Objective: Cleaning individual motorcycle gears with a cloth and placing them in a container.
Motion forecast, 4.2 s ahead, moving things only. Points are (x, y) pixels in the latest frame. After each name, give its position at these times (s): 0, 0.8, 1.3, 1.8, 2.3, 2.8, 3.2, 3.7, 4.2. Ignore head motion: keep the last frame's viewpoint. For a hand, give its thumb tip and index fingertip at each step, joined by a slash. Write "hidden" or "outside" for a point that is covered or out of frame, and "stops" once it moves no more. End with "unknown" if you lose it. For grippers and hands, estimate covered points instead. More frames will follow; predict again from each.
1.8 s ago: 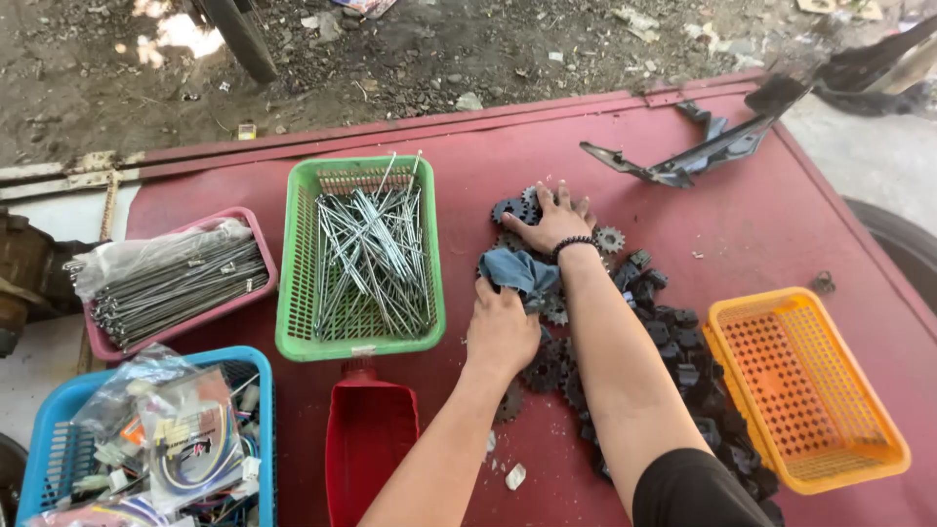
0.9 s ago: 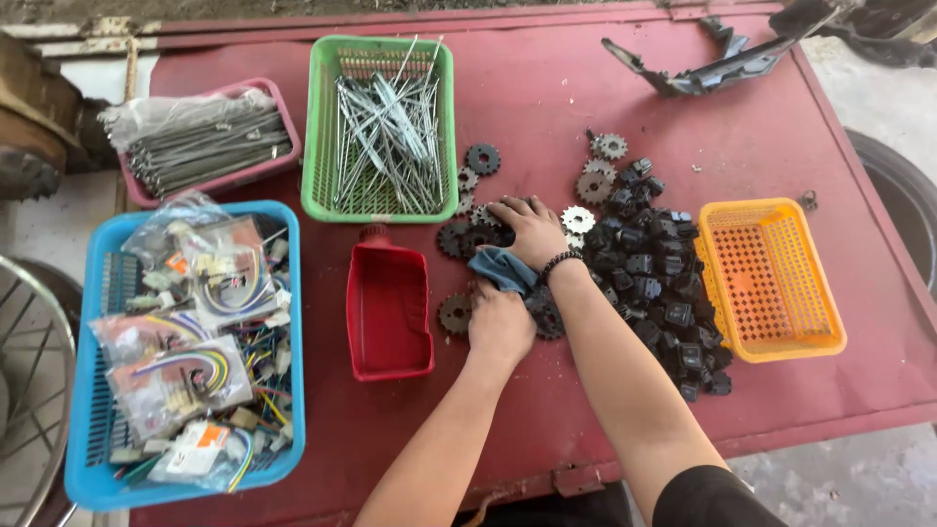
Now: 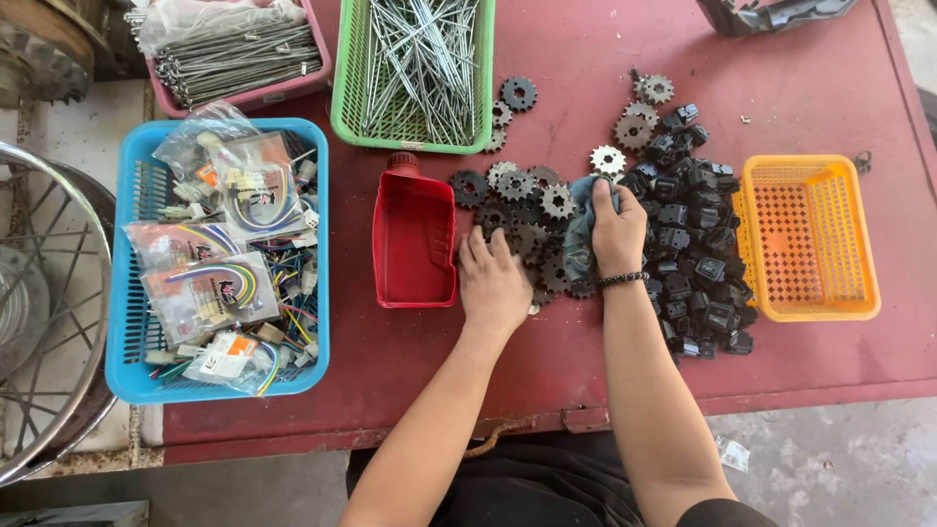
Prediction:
blue cloth: (583, 227) (529, 224) (527, 252) (511, 265) (503, 268) (470, 265) (495, 243) (505, 299) (504, 272)
rusty brown gear: (471, 259) (482, 267) (490, 273) (478, 270) (469, 279) (428, 267) (409, 219) stops
left hand: (514, 261)/(498, 233) (537, 275)/(526, 230) (489, 291)/(483, 252) (493, 286)/(487, 245) (477, 291)/(471, 262) (417, 263)/(397, 239) (450, 264)/(440, 247) (500, 283)/(491, 265) (470, 250)/(473, 226)
right hand: (602, 183)/(593, 192) (523, 261)/(525, 219) (570, 219)/(509, 217) (488, 272)/(490, 267) (486, 259)/(482, 254) (457, 259)/(454, 251) (479, 248)/(485, 236) (514, 322)/(498, 287) (482, 302)/(495, 245)

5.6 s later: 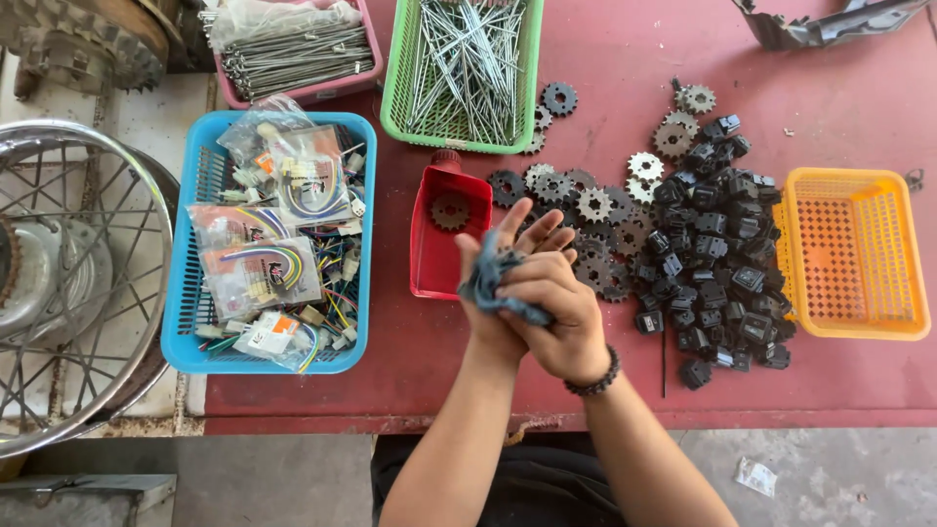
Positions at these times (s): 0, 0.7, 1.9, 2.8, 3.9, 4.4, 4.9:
blue cloth: (495, 281) (517, 285) (582, 241) (544, 268) (511, 274) (536, 324) (516, 263)
gray-brown gear: hidden (488, 252) (535, 287) (529, 282) hidden (502, 280) (469, 188)
left hand: (462, 231)/(527, 199) (469, 236)/(460, 217) (501, 249)/(552, 228) (522, 253)/(554, 223) (483, 266)/(536, 239) (482, 257)/(499, 230) (502, 263)/(477, 231)
right hand: (492, 305)/(496, 292) (502, 268)/(487, 233) (578, 244)/(613, 216) (538, 265)/(535, 261) (513, 284)/(513, 278) (533, 282)/(520, 277) (523, 236)/(521, 246)

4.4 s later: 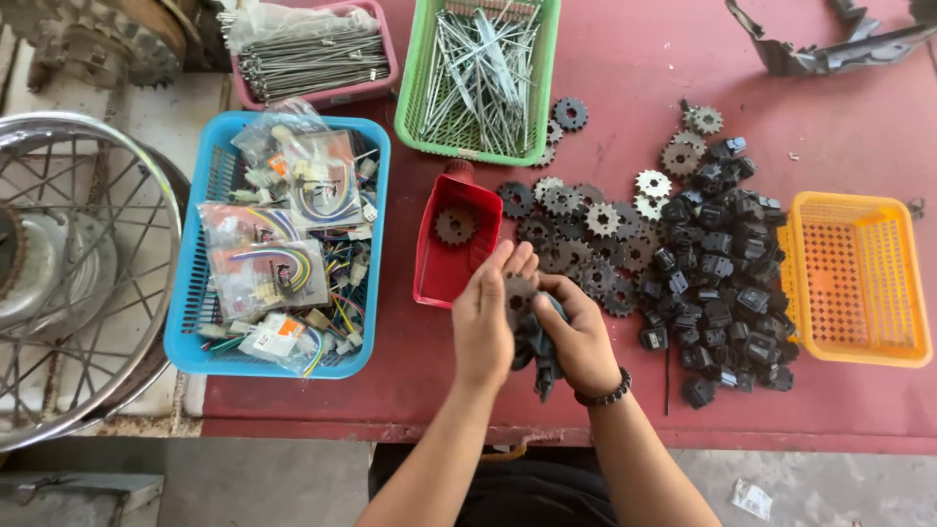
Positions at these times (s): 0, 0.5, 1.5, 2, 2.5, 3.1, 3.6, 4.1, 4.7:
blue cloth: (540, 340) (521, 277) (501, 307) (520, 295) (549, 283) (557, 302) (537, 286) (545, 292) (574, 253)
gray-brown gear: (518, 299) (492, 210) stops
black gear: hidden hidden (518, 290) hidden hidden (560, 294) (539, 300) (522, 305) (480, 202)
left hand: (492, 271)/(508, 244) (511, 277)/(488, 244) (451, 267)/(527, 238) (494, 278)/(540, 259) (500, 255)/(560, 238) (504, 250)/(562, 219) (498, 266)/(565, 244) (422, 274)/(423, 236) (505, 275)/(508, 259)
right hand: (539, 298)/(526, 291) (529, 250)/(526, 259) (520, 324)/(506, 313) (511, 305)/(520, 289) (540, 283)/(551, 272) (544, 296)/(553, 299) (532, 297)/(544, 274) (519, 295)/(513, 269) (561, 270)/(586, 226)

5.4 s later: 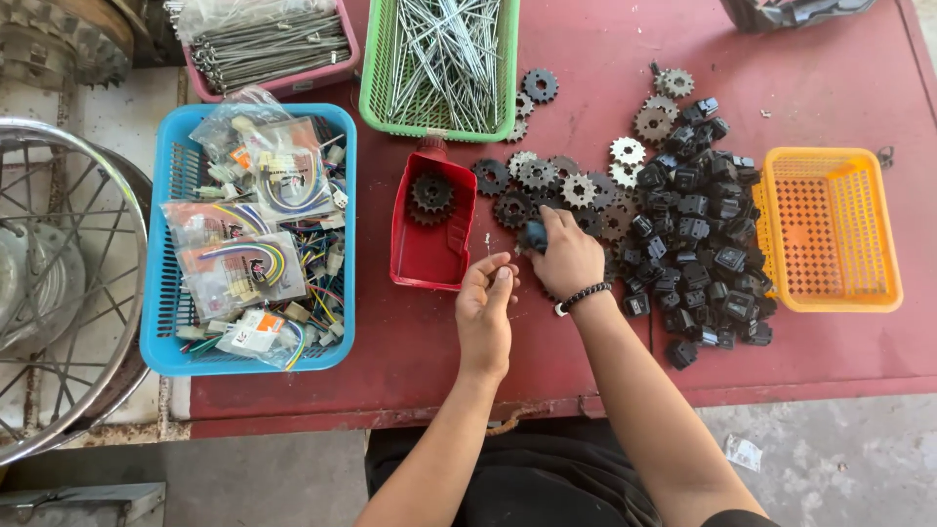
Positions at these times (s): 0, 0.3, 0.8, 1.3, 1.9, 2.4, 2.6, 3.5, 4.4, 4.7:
blue cloth: (534, 236) (541, 240) (511, 280) (541, 244) (551, 265) (529, 295) (517, 274) (521, 267) (478, 266) (506, 227)
dull steel gear: hidden hidden hidden (528, 282) (522, 274) (509, 291) (502, 298) (507, 303) (428, 187) (428, 187)
left hand: (508, 273)/(510, 258) (502, 271)/(504, 257) (480, 255)/(527, 235) (513, 264)/(540, 234) (512, 245)/(511, 238) (489, 250)/(540, 245) (460, 257)/(523, 226) (464, 269)/(508, 236) (416, 262)/(415, 233) (457, 267)/(453, 247)
right hand: (531, 254)/(547, 212) (527, 252)/(541, 232) (513, 298)/(517, 269) (544, 252)/(544, 235) (544, 267)/(544, 258) (512, 310)/(519, 286) (515, 281)/(520, 271) (516, 273)/(518, 250) (474, 237)/(490, 230) (504, 232)/(516, 182)

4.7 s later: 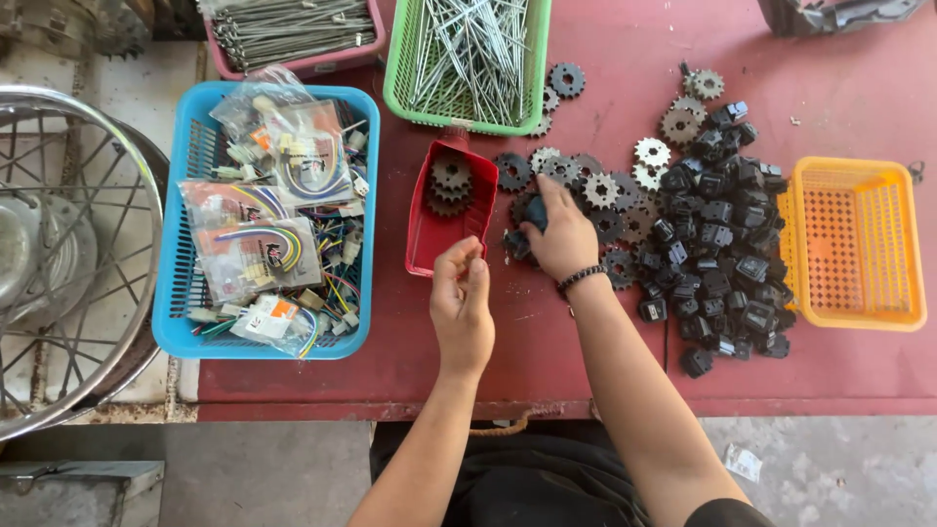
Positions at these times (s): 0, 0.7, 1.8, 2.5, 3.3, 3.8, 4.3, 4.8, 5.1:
blue cloth: (529, 224) (548, 281) (558, 305) (558, 310) (565, 307) (561, 301) (562, 297) (563, 281) (561, 278)
dark gear: (526, 211) hidden (554, 350) (548, 356) (553, 347) (552, 342) (551, 337) (555, 320) (551, 314)
left hand: (482, 262)/(478, 242) (477, 251)/(525, 263) (507, 304)/(565, 278) (503, 302)/(561, 279) (504, 293)/(562, 266) (506, 286)/(560, 260) (506, 282)/(559, 259) (510, 266)/(558, 245) (510, 266)/(557, 247)
right hand: (526, 229)/(542, 178) (548, 285)/(577, 246) (549, 324)/(558, 289) (556, 340)/(564, 297) (561, 335)/(567, 290) (557, 326)/(566, 286) (557, 326)/(569, 285) (558, 307)/(572, 268) (556, 303)/(566, 266)

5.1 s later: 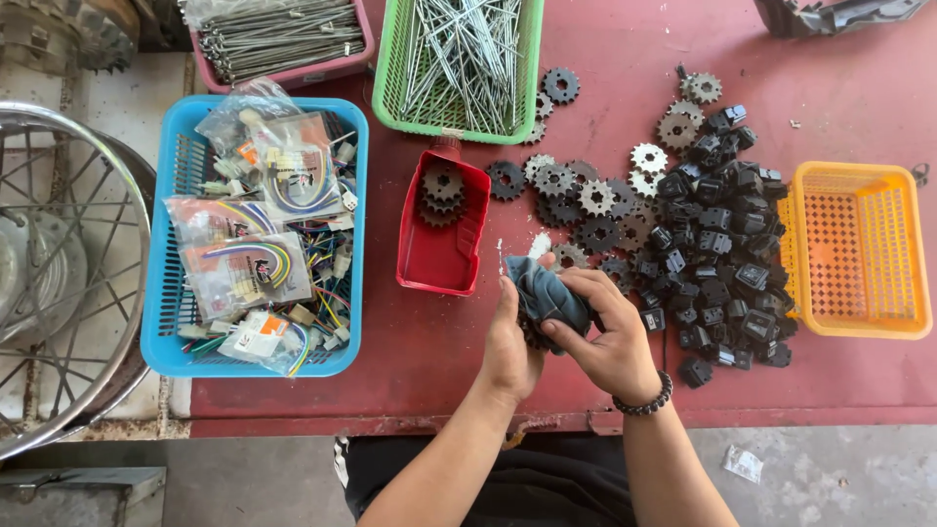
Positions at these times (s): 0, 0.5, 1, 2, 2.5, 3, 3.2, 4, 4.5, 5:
blue cloth: (548, 294) (529, 290) (521, 272) (533, 281) (512, 284) (567, 267) (568, 269) (574, 289) (501, 307) (495, 298)
dark gear: (537, 332) (524, 316) (506, 295) (469, 258) (471, 261) (450, 165) stops
silver gear: (568, 259) (568, 259) (568, 259) (568, 259) (568, 259) (561, 261) (562, 263) (549, 272) (493, 276) hidden
left hand: (497, 281)/(545, 260) (472, 266)/(532, 240) (464, 258)/(522, 231) (424, 235)/(462, 205) (430, 255)/(400, 231) (463, 256)/(456, 233) (489, 253)/(482, 231) (525, 261)/(523, 244) (440, 248)/(509, 214) (460, 264)/(531, 236)
right hand: (543, 320)/(553, 282) (526, 318)/(538, 280) (514, 290)/(523, 272) (500, 278)/(522, 285) (491, 276)/(475, 246) (556, 281)/(577, 241) (561, 284)/(576, 249) (557, 292)/(562, 270) (497, 333)/(481, 318) (501, 319)/(475, 315)

